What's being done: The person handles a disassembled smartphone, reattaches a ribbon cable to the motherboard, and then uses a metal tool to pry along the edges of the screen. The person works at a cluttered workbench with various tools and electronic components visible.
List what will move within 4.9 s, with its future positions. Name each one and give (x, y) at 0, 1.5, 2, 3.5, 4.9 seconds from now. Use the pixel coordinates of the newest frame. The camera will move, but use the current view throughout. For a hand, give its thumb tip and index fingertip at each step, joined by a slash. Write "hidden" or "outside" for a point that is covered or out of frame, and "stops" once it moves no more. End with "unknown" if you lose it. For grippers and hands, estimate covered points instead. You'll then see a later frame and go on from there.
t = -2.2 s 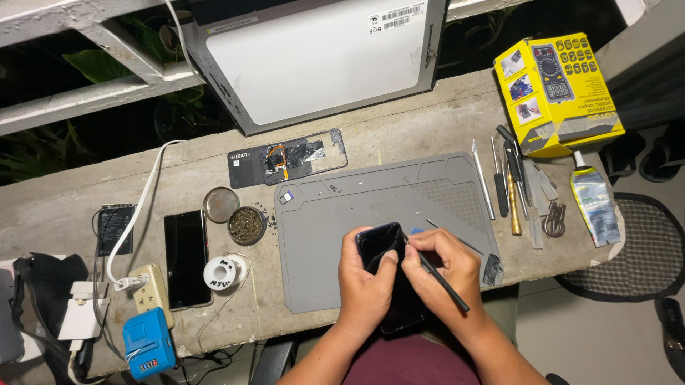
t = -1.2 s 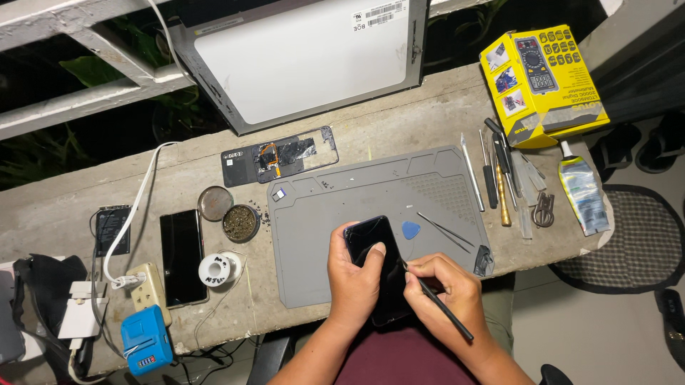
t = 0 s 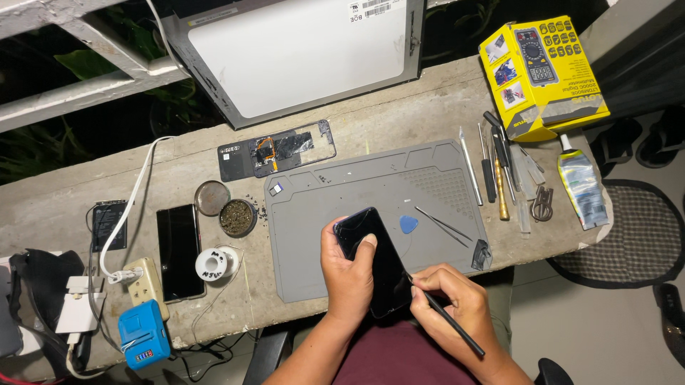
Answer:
black-handled metal pry tool: (446, 317) (454, 269) (426, 250) (420, 248) (433, 295)
left hand: (369, 238)/(354, 223) (373, 231)/(344, 203) (381, 237)/(370, 215) (380, 237)/(368, 217) (365, 233)/(360, 228)
right hand: (418, 291)/(421, 294) (420, 240)/(421, 233) (393, 220)/(390, 213) (393, 224)/(389, 224) (404, 272)/(402, 273)

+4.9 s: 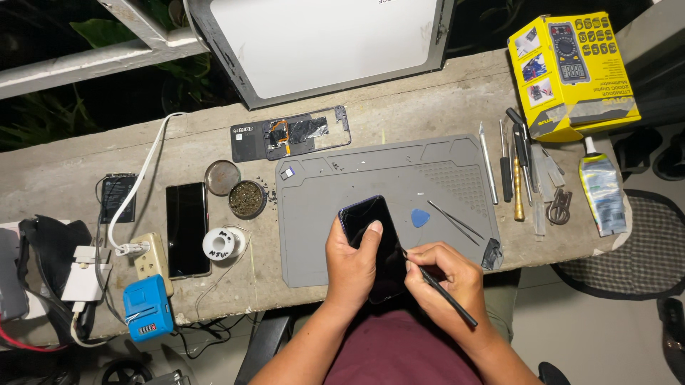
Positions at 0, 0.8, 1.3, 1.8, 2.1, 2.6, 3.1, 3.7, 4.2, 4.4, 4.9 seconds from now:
black-handled metal pry tool: (441, 290) (444, 293) (443, 296) (448, 305) (450, 312) (454, 315) (466, 275) (433, 238) (430, 235) (430, 236) (437, 244)
right hand: (413, 265)/(411, 266) (410, 264)/(409, 265) (409, 263)/(411, 267) (414, 275)/(416, 279) (416, 280)/(418, 284) (418, 283)/(425, 290) (423, 250)/(426, 250) (396, 208)/(399, 206) (395, 207)/(394, 205) (397, 207)/(396, 205) (402, 216)/(402, 218)

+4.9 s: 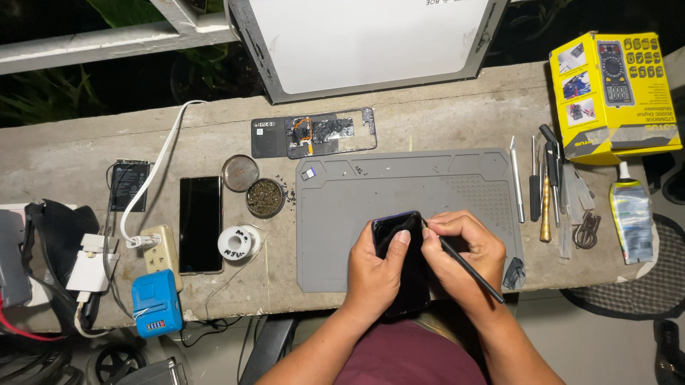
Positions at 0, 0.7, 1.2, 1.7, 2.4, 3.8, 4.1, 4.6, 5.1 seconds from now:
black-handled metal pry tool: (464, 264) (463, 287) (464, 300) (467, 318) (475, 336) (456, 252) (454, 253) (457, 253) (458, 275)
left hand: (405, 232)/(403, 225) (398, 231)/(397, 227) (398, 229)/(396, 228) (397, 227)/(395, 228) (389, 222)/(387, 223) (393, 223)/(392, 220) (394, 224)/(394, 217) (397, 226)/(396, 220) (394, 227)/(394, 227)
right hand: (429, 230)/(429, 233) (430, 252)/(431, 256) (429, 267)/(432, 273) (434, 283)/(438, 291) (437, 301)/(444, 309) (418, 220)/(420, 218) (418, 219)/(420, 218) (419, 223)/(421, 227) (425, 242)/(428, 248)

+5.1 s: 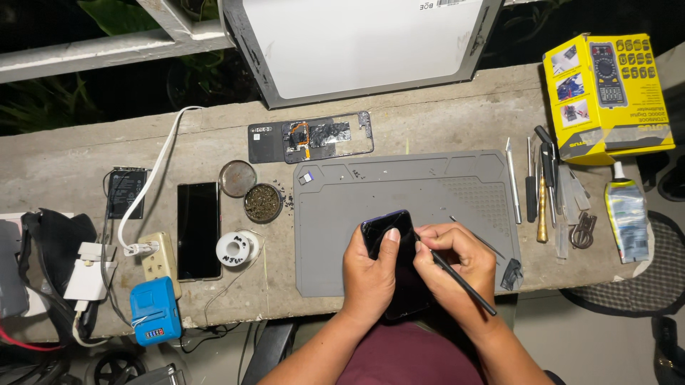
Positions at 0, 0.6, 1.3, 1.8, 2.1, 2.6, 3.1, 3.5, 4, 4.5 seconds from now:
black-handled metal pry tool: (456, 277) (460, 299) (469, 327) (473, 337) (476, 342) (477, 342) (471, 347) (505, 309) (464, 257) (463, 253)
left hand: (391, 230)/(391, 230) (391, 229)/(390, 234) (390, 228)/(388, 229) (387, 226)/(386, 227) (387, 227)/(386, 227) (387, 228)/(386, 228) (379, 224)/(378, 223) (382, 224)/(381, 225) (395, 225)/(393, 227) (396, 228)/(395, 224)
right hand: (422, 244)/(425, 251) (424, 264)/(429, 271) (433, 294)/(437, 301) (434, 303)/(444, 315) (438, 307)/(448, 319) (436, 306)/(452, 323) (433, 314)/(444, 327) (459, 275)/(468, 283) (421, 223)/(427, 222) (422, 222)/(427, 223)

